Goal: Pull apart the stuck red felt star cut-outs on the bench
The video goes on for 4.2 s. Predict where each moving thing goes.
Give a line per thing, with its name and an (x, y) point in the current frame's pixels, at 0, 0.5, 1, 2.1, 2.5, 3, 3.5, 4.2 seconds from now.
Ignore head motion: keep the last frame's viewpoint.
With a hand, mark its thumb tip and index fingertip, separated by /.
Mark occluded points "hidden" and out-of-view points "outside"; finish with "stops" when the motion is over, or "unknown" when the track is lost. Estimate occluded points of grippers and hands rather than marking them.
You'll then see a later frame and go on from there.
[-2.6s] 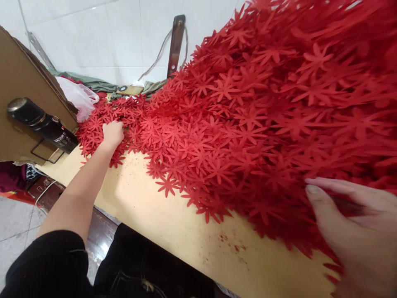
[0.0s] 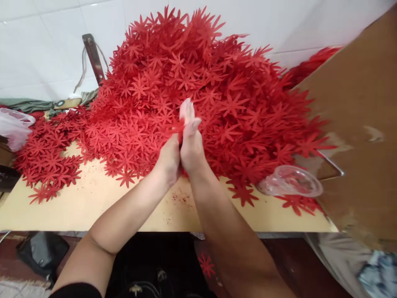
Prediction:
stack of red felt star cut-outs: (179, 131) (173, 134) (172, 133) (160, 142) (159, 143) (162, 144) (155, 145) (166, 146)
left hand: (171, 126)/(189, 117) (160, 123)/(184, 119) (167, 119)/(181, 117) (156, 140)/(154, 140) (160, 144)/(155, 142) (166, 144)/(160, 143) (145, 134)/(141, 139) (171, 152)/(164, 144)
right hand: (181, 132)/(170, 106) (177, 127)/(165, 109) (186, 115)/(166, 116) (151, 150)/(158, 139) (159, 143)/(161, 142) (161, 140)/(165, 153) (159, 145)/(159, 151) (172, 137)/(172, 151)

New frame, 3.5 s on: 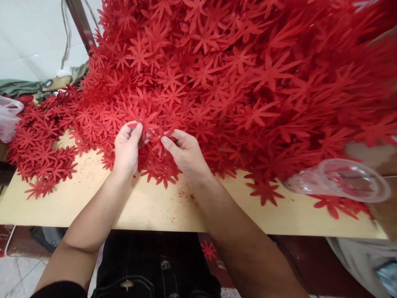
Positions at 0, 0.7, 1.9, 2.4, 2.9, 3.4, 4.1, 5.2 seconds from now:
stack of red felt star cut-outs: (156, 135) (170, 136) (174, 129) (170, 138) (166, 132) (172, 127) (165, 128) (170, 131)
left hand: (143, 121)/(139, 127) (176, 143)/(167, 132) (160, 128)/(155, 124) (179, 139)/(167, 144) (173, 137)/(162, 143) (175, 140)/(169, 135) (171, 133)/(163, 138) (170, 134)/(162, 133)
right hand: (161, 135)/(161, 142) (178, 124)/(177, 141) (178, 124)/(179, 130) (183, 123)/(178, 130) (214, 110)/(202, 135) (177, 124)/(176, 136) (198, 115)/(199, 120) (174, 128)/(181, 143)

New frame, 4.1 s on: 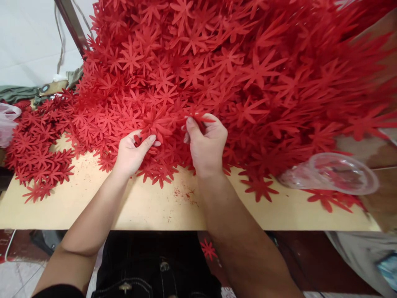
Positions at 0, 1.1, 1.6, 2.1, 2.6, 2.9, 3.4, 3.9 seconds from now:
stack of red felt star cut-outs: (158, 129) (162, 132) (150, 134) (156, 141) (162, 134) (159, 134) (183, 124) (151, 135)
left hand: (162, 134)/(156, 139) (161, 135)/(155, 134) (149, 128)/(139, 135) (161, 137)/(142, 144) (153, 132)/(145, 133) (151, 129)/(138, 143) (143, 126)/(137, 120) (148, 128)/(141, 134)
right hand: (188, 115)/(191, 120) (165, 129)/(174, 143) (153, 142)/(159, 143) (156, 141)/(157, 133) (175, 127)/(178, 127) (166, 131)/(172, 127) (179, 120)/(189, 143) (150, 146)/(155, 143)

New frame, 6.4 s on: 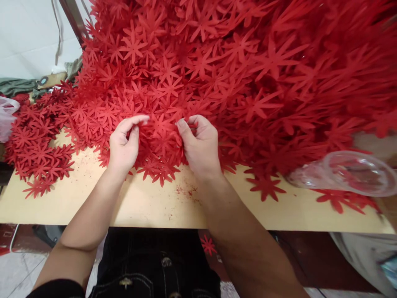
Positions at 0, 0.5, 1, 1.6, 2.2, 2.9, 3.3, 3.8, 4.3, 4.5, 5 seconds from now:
stack of red felt star cut-outs: (177, 126) (164, 131) (169, 130) (173, 136) (170, 128) (168, 126) (164, 129) (160, 132) (156, 126) (162, 133) (152, 133)
left hand: (141, 124)/(148, 119) (164, 133)/(158, 136) (173, 135)/(165, 137) (177, 141)/(165, 142) (168, 131)/(157, 139) (165, 129)/(153, 137) (166, 133)/(160, 135) (159, 129)/(153, 134) (158, 125)/(149, 132) (166, 130)/(160, 138) (151, 124)/(154, 128)
right hand: (176, 118)/(180, 129) (161, 130)/(167, 127) (172, 122)/(173, 137) (194, 111)/(190, 121) (202, 106)/(185, 137) (181, 116)/(184, 133) (162, 137)/(158, 117) (168, 131)/(168, 113) (171, 129)/(177, 104) (164, 128)/(165, 132) (150, 144)/(153, 139)

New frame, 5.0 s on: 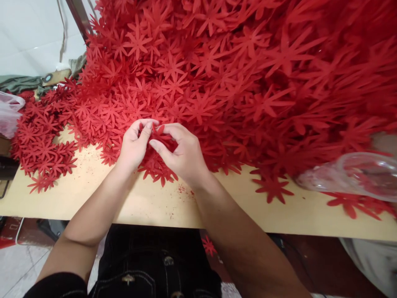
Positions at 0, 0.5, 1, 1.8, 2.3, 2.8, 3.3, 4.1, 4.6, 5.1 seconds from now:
stack of red felt star cut-outs: (155, 131) (170, 132) (157, 128) (153, 118) (160, 130) (167, 131) (175, 127) (155, 123) (169, 131) (165, 130)
left hand: (154, 121)/(156, 126) (182, 140)/(168, 132) (156, 120)/(153, 128) (155, 121)/(152, 126) (168, 130)/(163, 130) (171, 125)/(164, 143) (174, 134)/(166, 134) (152, 118)/(145, 125) (177, 136)/(164, 133) (162, 126)/(154, 127)
right hand: (152, 141)/(155, 137) (171, 122)/(179, 142) (158, 136)/(165, 136) (180, 119)/(185, 136) (173, 128)/(174, 117) (165, 131)/(165, 128) (183, 118)/(182, 118) (164, 132)/(167, 137) (175, 123)/(183, 145) (173, 125)/(170, 136)

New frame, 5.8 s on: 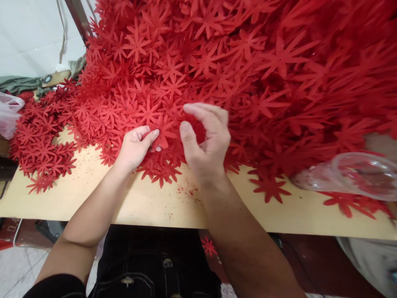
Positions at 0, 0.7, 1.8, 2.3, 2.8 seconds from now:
stack of red felt star cut-outs: (161, 134) (171, 128) hidden hidden hidden
left hand: (164, 128)/(159, 142) (168, 135)/(163, 133) (175, 116)/(178, 100) (66, 151)/(55, 142) (42, 147)/(42, 135)
right hand: (181, 127)/(180, 110) (176, 120)/(177, 131) (205, 112)/(197, 131) (187, 125)/(184, 117) unknown

